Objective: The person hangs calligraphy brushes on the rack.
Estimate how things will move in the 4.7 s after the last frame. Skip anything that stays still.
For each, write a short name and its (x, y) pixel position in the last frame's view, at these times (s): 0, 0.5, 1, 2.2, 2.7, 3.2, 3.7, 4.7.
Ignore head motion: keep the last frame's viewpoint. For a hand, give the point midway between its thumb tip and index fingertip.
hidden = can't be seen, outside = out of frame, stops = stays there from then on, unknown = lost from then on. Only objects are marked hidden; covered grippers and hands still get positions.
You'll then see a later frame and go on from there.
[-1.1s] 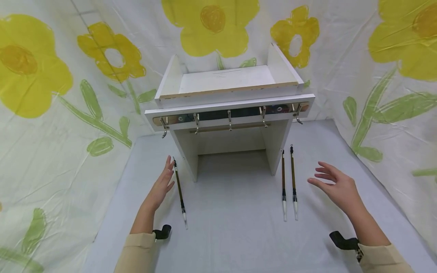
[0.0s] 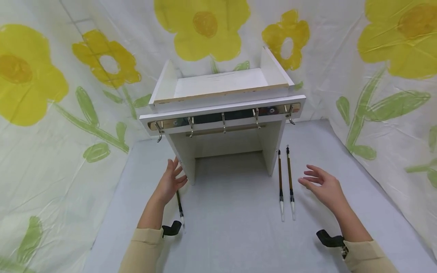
left hand: (173, 157) (175, 156) (177, 158) (181, 162) stops
right hand: (301, 173) (299, 173) (298, 174) (296, 175) (295, 174) (295, 174) (295, 174) (289, 178)

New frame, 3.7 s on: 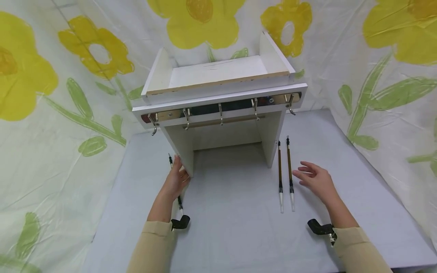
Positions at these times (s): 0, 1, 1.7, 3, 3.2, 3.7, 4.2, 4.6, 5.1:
brown calligraphy brush: (290, 173) (290, 173) (290, 173) (296, 169) (294, 168) (295, 167) (296, 166) stops

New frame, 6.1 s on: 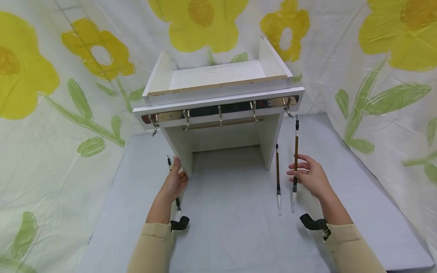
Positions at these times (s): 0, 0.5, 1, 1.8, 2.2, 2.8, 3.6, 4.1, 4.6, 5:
brown calligraphy brush: (296, 162) (297, 161) (298, 158) (299, 156) (299, 154) (299, 154) (302, 152) (302, 151) (299, 152) (296, 153)
right hand: (292, 163) (292, 162) (292, 161) (292, 161) (290, 163) (290, 165) (292, 163) (290, 164) (288, 166) (284, 168)

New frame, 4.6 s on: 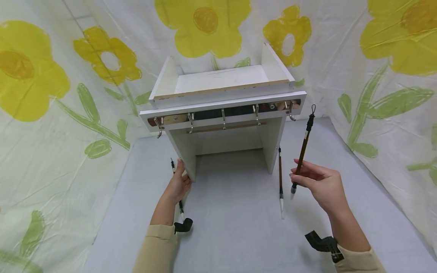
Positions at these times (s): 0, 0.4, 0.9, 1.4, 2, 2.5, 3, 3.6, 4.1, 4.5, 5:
brown calligraphy brush: (302, 155) (299, 156) (292, 156) (285, 156) (275, 160) (269, 161) (267, 164) (265, 166) (264, 168) stops
right hand: (291, 169) (286, 170) (283, 170) (276, 171) (267, 175) (262, 177) (259, 179) (257, 180) stops

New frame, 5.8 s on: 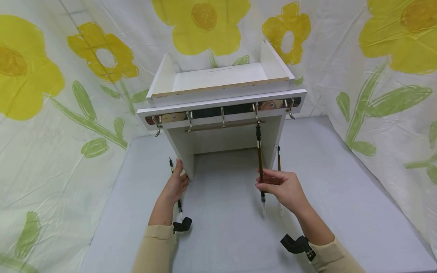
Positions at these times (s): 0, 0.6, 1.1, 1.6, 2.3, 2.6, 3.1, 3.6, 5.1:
brown calligraphy brush: (260, 166) (259, 165) (258, 162) (258, 158) (255, 153) stops
right hand: (254, 179) (253, 176) (253, 173) (253, 170) (252, 165) (256, 162) (267, 158) (279, 156) (280, 165)

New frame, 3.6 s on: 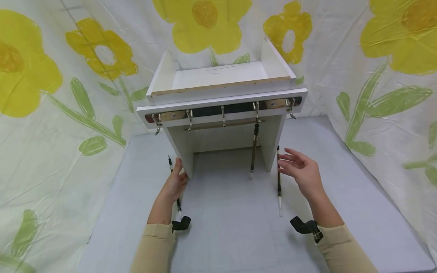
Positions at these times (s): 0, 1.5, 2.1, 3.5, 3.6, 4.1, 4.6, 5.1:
brown calligraphy brush: (279, 180) (279, 180) (280, 179) (284, 177) (284, 176) (288, 178) stops
right hand: (279, 156) (280, 164) (278, 168) (280, 170) (281, 170) (284, 171) (283, 169) (285, 167)

